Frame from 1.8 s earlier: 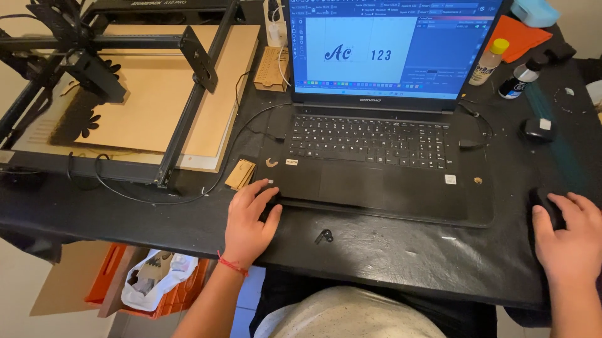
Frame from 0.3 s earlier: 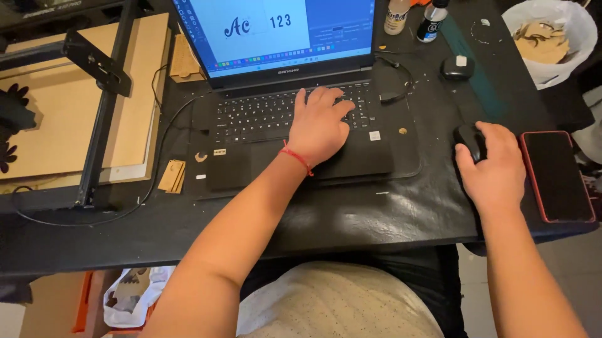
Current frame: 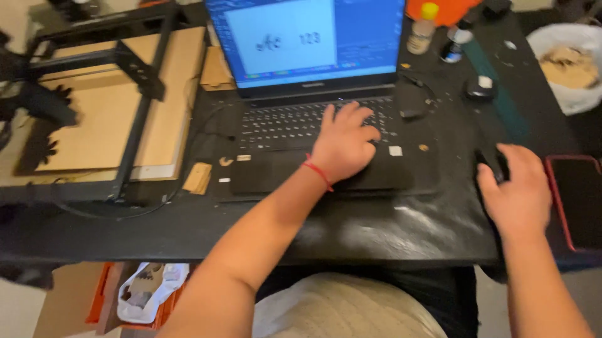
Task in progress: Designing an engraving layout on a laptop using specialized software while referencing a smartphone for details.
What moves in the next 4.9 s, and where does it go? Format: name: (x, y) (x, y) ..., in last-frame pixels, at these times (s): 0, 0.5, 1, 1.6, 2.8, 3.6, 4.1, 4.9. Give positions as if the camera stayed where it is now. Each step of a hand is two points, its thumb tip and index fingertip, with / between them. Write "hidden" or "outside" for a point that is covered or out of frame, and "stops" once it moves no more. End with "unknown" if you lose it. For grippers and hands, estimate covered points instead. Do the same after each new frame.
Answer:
black computer mouse: (493, 169) (485, 174) (477, 174) (474, 172) (474, 170) (484, 175) stops
left hand: (366, 143)/(375, 138) (297, 176)/(300, 163) (234, 212)/(232, 199) stops

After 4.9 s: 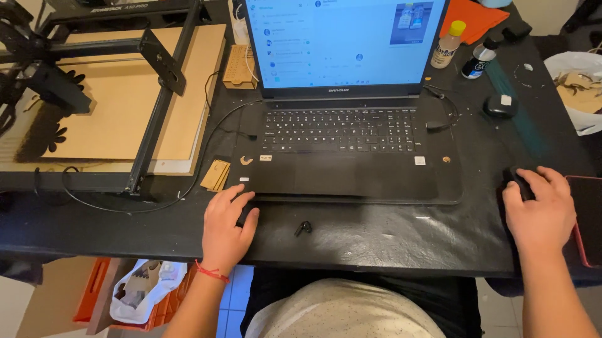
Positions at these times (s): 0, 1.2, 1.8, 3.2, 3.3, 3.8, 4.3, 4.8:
black computer mouse: (521, 189) (458, 155) stops
left hand: (253, 209)/(253, 195) (306, 137)/(302, 130) (308, 142)/(308, 131) (308, 139)/(302, 126) (309, 139)/(303, 124) (306, 137)/(302, 124) (302, 139)/(301, 124) (303, 140)/(302, 125)
right hand: (515, 187)/(519, 174) (476, 148)/(481, 133) (348, 135)/(345, 121) (345, 143)/(337, 134) (346, 141)/(341, 135) (343, 141)/(341, 128) (336, 149)/(331, 138) (335, 144)/(334, 129)

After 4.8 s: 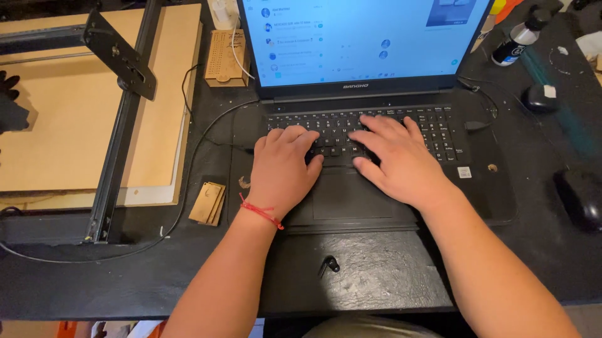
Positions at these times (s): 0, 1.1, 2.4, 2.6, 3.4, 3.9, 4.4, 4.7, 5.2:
right hand: (359, 160)/(354, 140) (367, 149)/(367, 126) (372, 150)/(374, 138) (371, 151)/(373, 137) (372, 147)/(374, 134) (375, 147)/(376, 129) (375, 146)/(374, 130) (375, 145)/(373, 131) (375, 145)/(374, 122)

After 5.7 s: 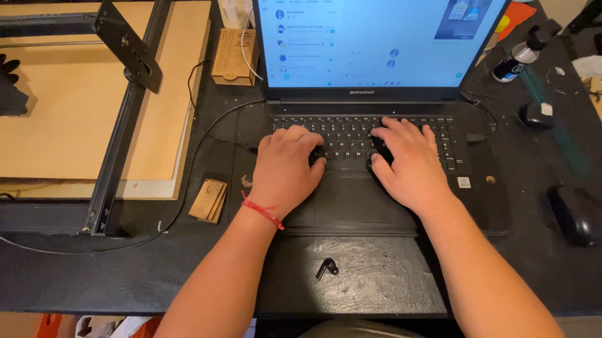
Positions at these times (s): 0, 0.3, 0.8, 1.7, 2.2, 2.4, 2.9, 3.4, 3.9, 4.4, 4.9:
left hand: (319, 161)/(319, 143) (335, 171)/(335, 153) (334, 165)/(325, 139) (340, 169)/(326, 141) (335, 163)/(320, 139) (334, 161)/(318, 138) (335, 163)/(323, 139) (321, 157)/(313, 149) (317, 153)/(312, 131) (316, 154)/(312, 123) (319, 155)/(312, 130)
right hand: (375, 155)/(374, 132) (373, 155)/(371, 134) (374, 154)/(372, 136) (379, 153)/(376, 137) (378, 155)/(376, 147) (373, 156)/(372, 144) (371, 154)/(369, 136) stops

